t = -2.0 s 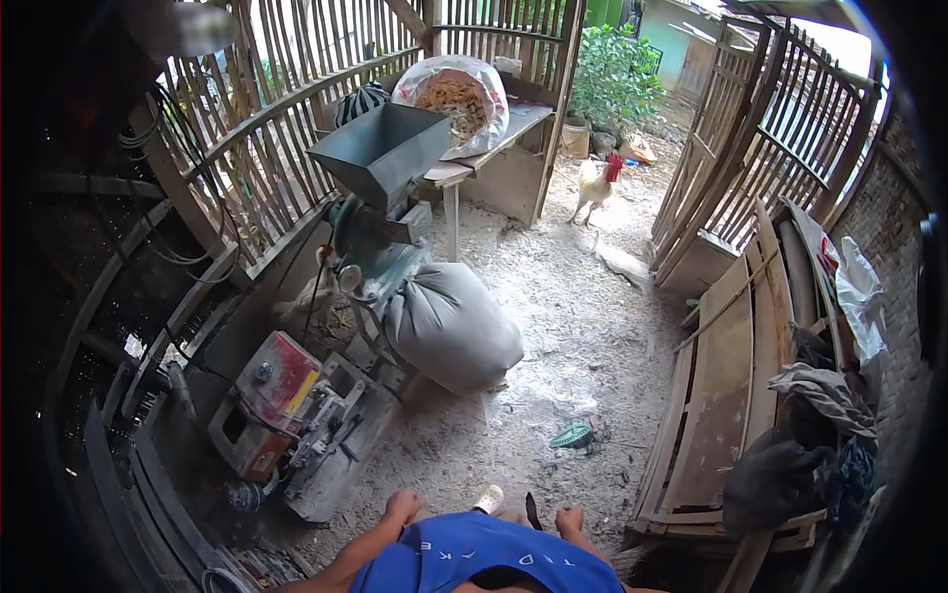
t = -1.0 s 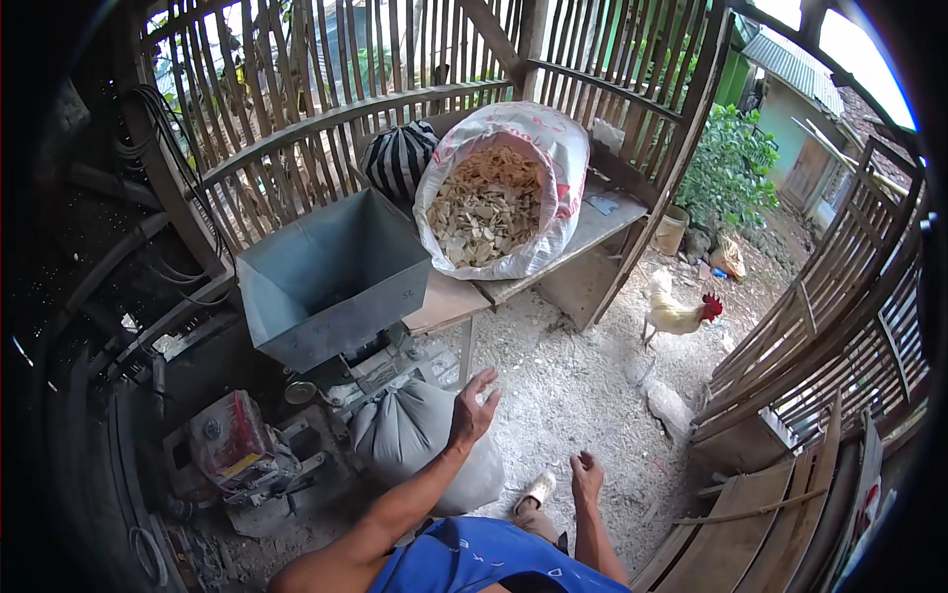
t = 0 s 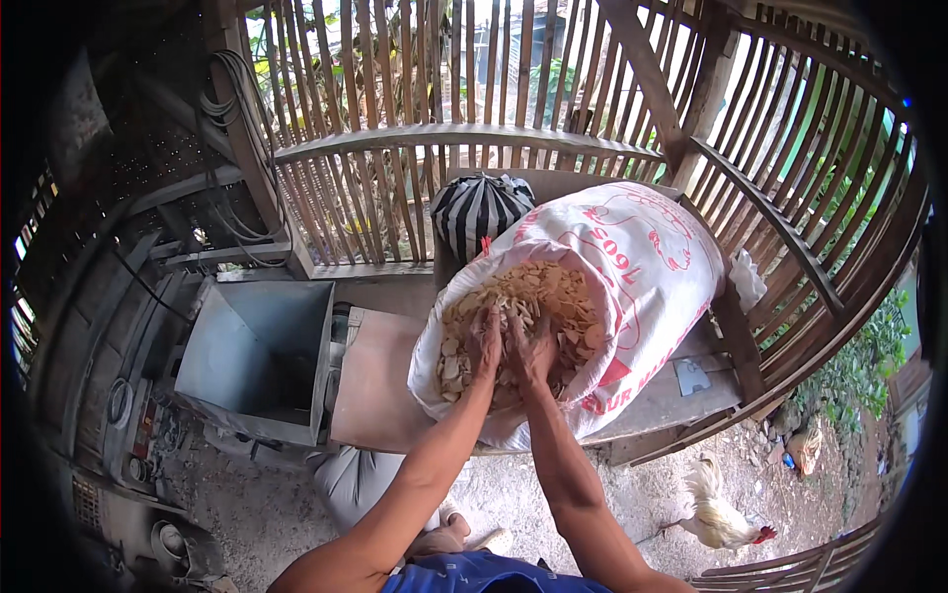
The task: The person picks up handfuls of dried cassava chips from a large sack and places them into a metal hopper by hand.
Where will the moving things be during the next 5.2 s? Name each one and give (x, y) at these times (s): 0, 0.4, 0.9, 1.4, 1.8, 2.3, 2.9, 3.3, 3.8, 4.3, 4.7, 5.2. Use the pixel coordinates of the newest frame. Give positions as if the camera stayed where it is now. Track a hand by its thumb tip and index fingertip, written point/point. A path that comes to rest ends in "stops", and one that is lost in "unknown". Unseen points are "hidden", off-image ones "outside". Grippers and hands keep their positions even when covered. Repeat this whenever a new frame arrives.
handful of dried cassava chips: (514, 314) (521, 316) (535, 311) (287, 266) (229, 314) (235, 320) (229, 334) (223, 352) hidden hidden hidden hidden
handful of dried cassava chips: hidden hidden hidden hidden hidden hidden hidden hidden hidden hidden (500, 314) (507, 295)
left hand: (493, 306)/(493, 306) (517, 321)/(506, 303) (534, 311)/(530, 302) (274, 262)/(265, 254) (217, 320)/(216, 315) (218, 331)/(218, 334) (223, 335)/(220, 340) (235, 343)/(224, 334) (214, 337)/(208, 322) (495, 346)/(465, 329) (480, 312)/(486, 310) (496, 302)/(493, 287)
right hand: (508, 319)/(542, 303) (530, 326)/(540, 314) (551, 311)/(544, 303) (292, 253)/(289, 238) (226, 319)/(233, 305) (233, 316)/(246, 318) (256, 335)/(238, 324) (262, 323)/(244, 319) (329, 296)/(324, 279) (515, 294)/(548, 275) (487, 314)/(510, 305) (506, 302)/(513, 296)

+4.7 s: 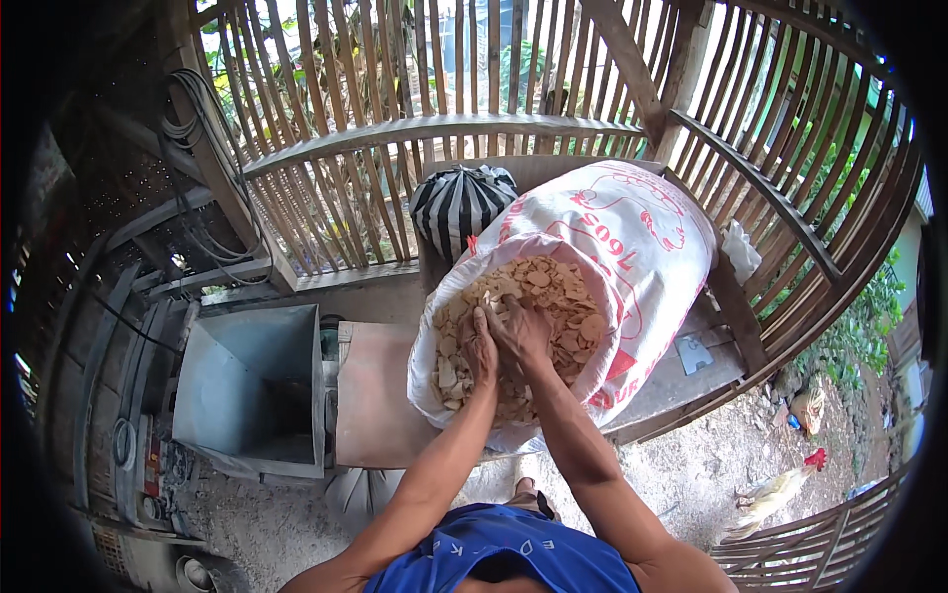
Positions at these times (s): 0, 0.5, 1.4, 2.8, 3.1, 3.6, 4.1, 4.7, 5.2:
handful of dried cassava chips: (496, 311) (503, 294) (222, 333) (231, 371) (225, 375) (219, 381) (221, 382) hidden hidden
left hand: (475, 312)/(481, 307) (493, 304)/(488, 288) (201, 331)/(197, 323) (228, 368)/(217, 357) (232, 374)/(213, 353) (228, 375)/(215, 356) (228, 378)/(222, 365) (212, 376)/(213, 365) (509, 397)/(473, 367)
right hand: (483, 314)/(506, 300) (503, 302)/(509, 294) (216, 332)/(220, 318) (234, 365)/(242, 347) (241, 371)/(243, 353) (253, 367)/(246, 354) (246, 353)/(243, 339) (438, 302)/(443, 290) (500, 252)/(506, 227)

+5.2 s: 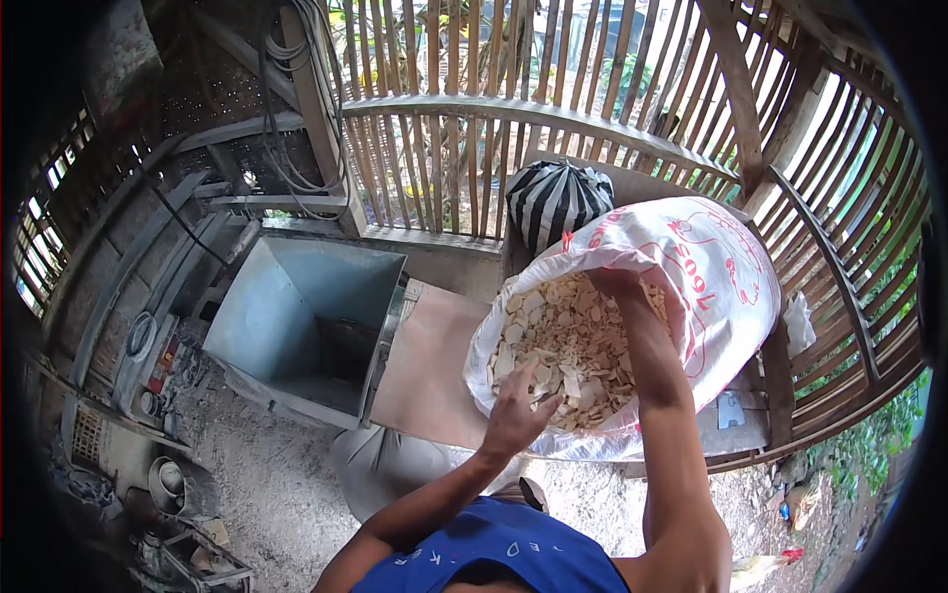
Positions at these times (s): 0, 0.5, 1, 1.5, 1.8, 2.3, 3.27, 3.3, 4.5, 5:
handful of dried cassava chips: hidden hidden (547, 330) (587, 307) (596, 284) (319, 184) (286, 266) (288, 266) (257, 292) (259, 297)
left hand: (558, 400)/(532, 361) (575, 357)/(513, 331) (548, 332)/(519, 326) (579, 320)/(567, 302) (598, 300)/(587, 274) (309, 187)/(287, 157) (281, 277)/(270, 257) (281, 279)/(270, 260) (268, 281)/(263, 279) (271, 299)/(267, 287)
right hand: (580, 256)/(590, 233) (531, 288)/(534, 279) (530, 322)/(542, 312) (587, 307)/(582, 302) (604, 287)/(603, 276) (318, 160)/(317, 162) (294, 267)/(298, 252) (297, 268)/(300, 253) (289, 263)/(290, 259) (292, 262)/(286, 261)

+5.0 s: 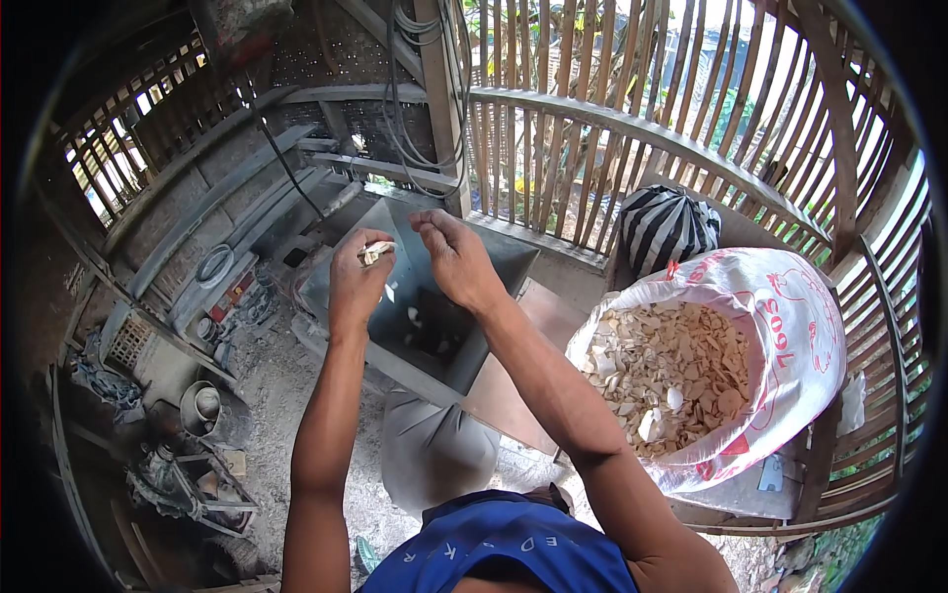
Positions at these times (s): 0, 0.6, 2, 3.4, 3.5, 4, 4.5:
handful of dried cassava chips: hidden hidden (645, 353) (503, 176) (452, 188) (418, 244) (423, 248)
left hand: (390, 257)/(387, 245) (401, 275)/(401, 257) (629, 338)/(625, 325) (493, 157)/(465, 143) (437, 171)/(414, 162) (411, 251)/(398, 231) (423, 266)/(408, 245)
right hand: (424, 226)/(416, 224) (563, 260)/(565, 243) (631, 376)/(666, 331) (520, 150)/(497, 157) (462, 169)/(447, 177) (418, 256)/(423, 237) (444, 256)/(433, 230)

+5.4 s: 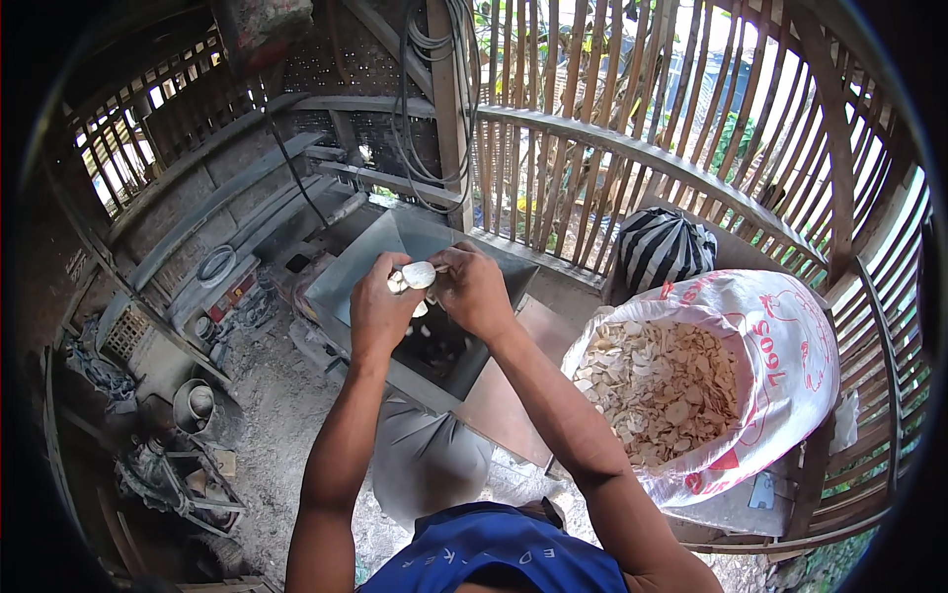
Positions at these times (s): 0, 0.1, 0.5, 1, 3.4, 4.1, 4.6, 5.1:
left hand: (422, 283)/(404, 264) (421, 284)/(406, 271) (413, 282)/(410, 272) (431, 303)/(417, 267) unknown
right hand: (444, 280)/(430, 265) (442, 278)/(430, 264) (438, 284)/(428, 270) (435, 279)/(429, 269) (874, 437)/(883, 408) unknown

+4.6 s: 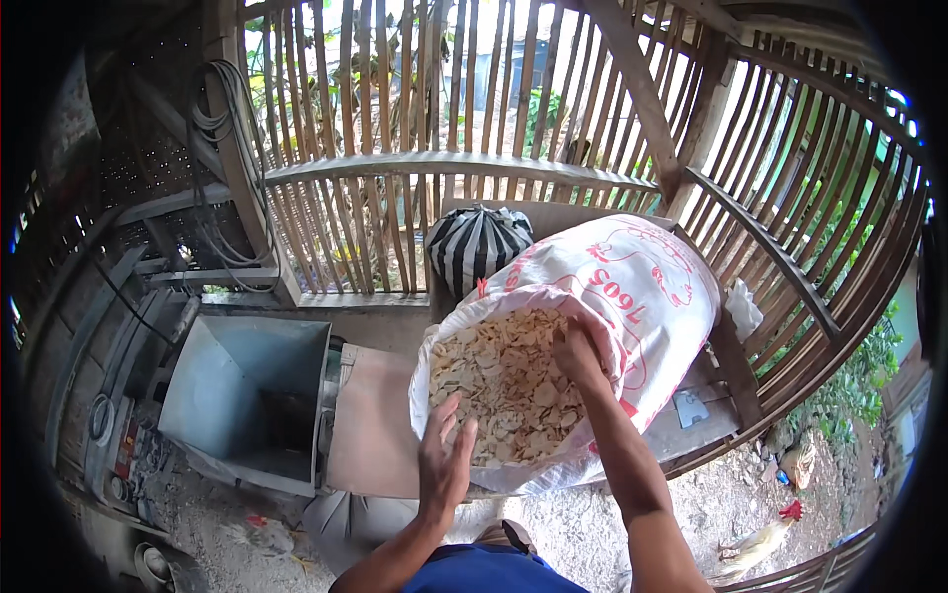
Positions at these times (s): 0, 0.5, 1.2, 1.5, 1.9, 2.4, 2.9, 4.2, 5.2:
handful of dried cassava chips: hidden hidden hidden hidden (473, 381) (476, 314) (239, 316) (252, 362) hidden
left hand: (468, 432)/(447, 403) (479, 379)/(443, 368) (464, 371)/(452, 364) (453, 386)/(442, 379) (456, 377)/(452, 368) (467, 316)/(456, 300) (218, 302)/(216, 291) (247, 368)/(239, 367) (231, 371)/(227, 360)
right hand: (556, 328)/(560, 320) (526, 304)/(534, 299) (475, 364)/(490, 346) (473, 383)/(493, 351) (469, 380)/(477, 361) (482, 316)/(485, 296) (238, 300)/(242, 285) (264, 365)/(265, 346) (282, 365)/(281, 338)

